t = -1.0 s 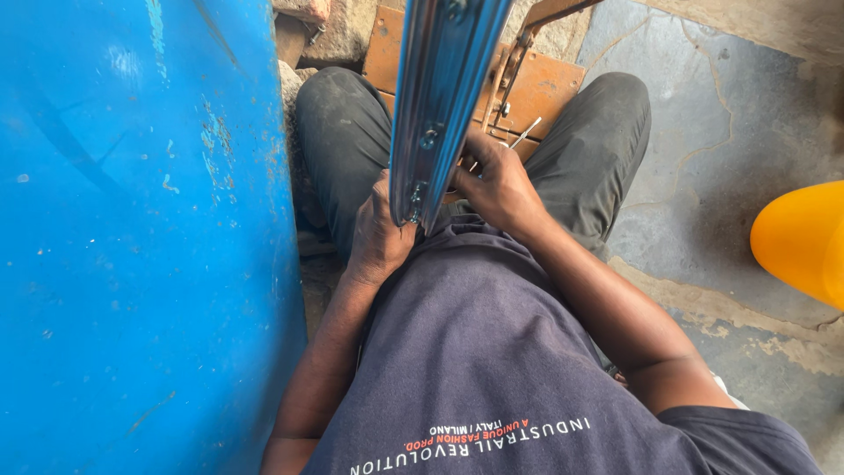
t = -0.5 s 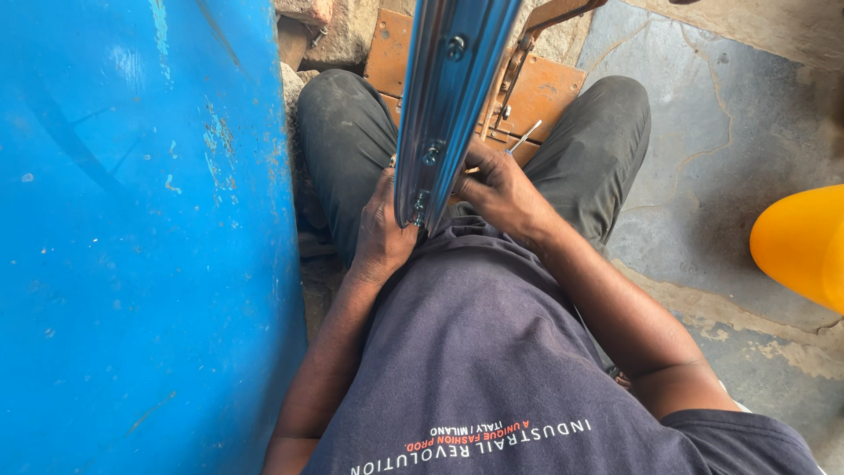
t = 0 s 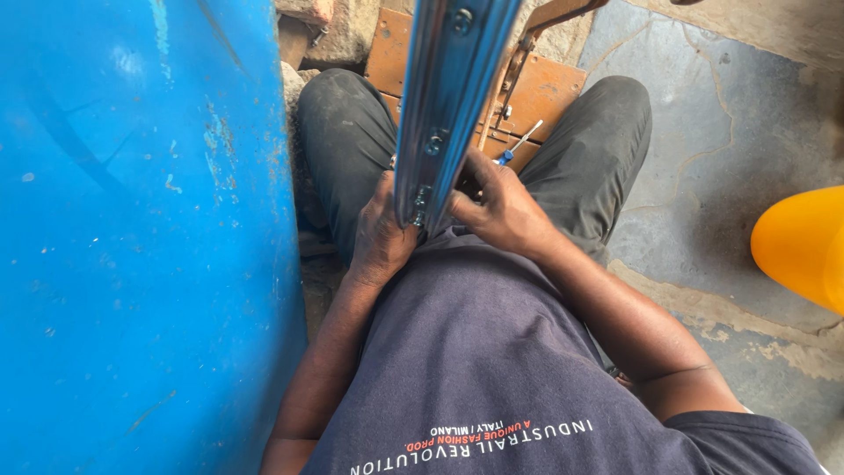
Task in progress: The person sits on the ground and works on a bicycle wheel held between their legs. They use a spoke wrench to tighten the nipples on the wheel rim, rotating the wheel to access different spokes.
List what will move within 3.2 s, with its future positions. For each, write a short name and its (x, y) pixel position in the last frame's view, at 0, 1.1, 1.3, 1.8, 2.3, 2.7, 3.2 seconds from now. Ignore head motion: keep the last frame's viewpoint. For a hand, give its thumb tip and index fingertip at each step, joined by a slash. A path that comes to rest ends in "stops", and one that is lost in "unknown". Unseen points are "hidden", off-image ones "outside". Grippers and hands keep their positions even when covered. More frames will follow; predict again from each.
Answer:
left hand: (416, 199)/(394, 193) (423, 202)/(379, 190) (422, 198)/(407, 174) (425, 203)/(388, 178) (423, 205)/(389, 168) (429, 199)/(393, 163) (426, 198)/(383, 186)
right hand: (445, 193)/(439, 161) (455, 150)/(451, 139) (451, 175)/(451, 162) (438, 182)/(432, 154) (455, 167)/(447, 151) (444, 178)/(440, 165) (453, 170)/(448, 157)

